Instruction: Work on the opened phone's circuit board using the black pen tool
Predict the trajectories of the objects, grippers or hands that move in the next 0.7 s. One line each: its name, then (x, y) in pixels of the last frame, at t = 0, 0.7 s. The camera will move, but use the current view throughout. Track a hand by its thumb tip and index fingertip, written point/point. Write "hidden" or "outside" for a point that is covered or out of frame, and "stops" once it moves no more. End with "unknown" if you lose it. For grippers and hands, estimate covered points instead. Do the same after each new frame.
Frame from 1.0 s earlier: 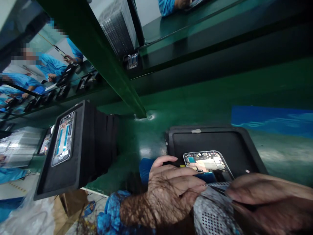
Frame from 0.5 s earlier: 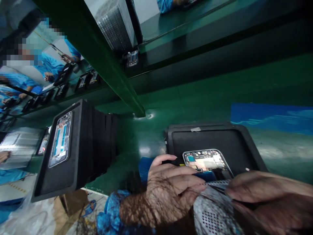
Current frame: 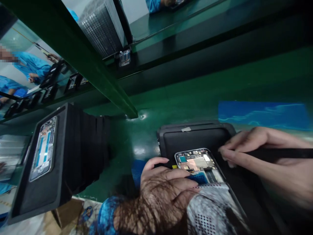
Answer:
black pen tool: (276, 154) (268, 162)
right hand: (219, 149)/(241, 157) (204, 152)/(225, 157)

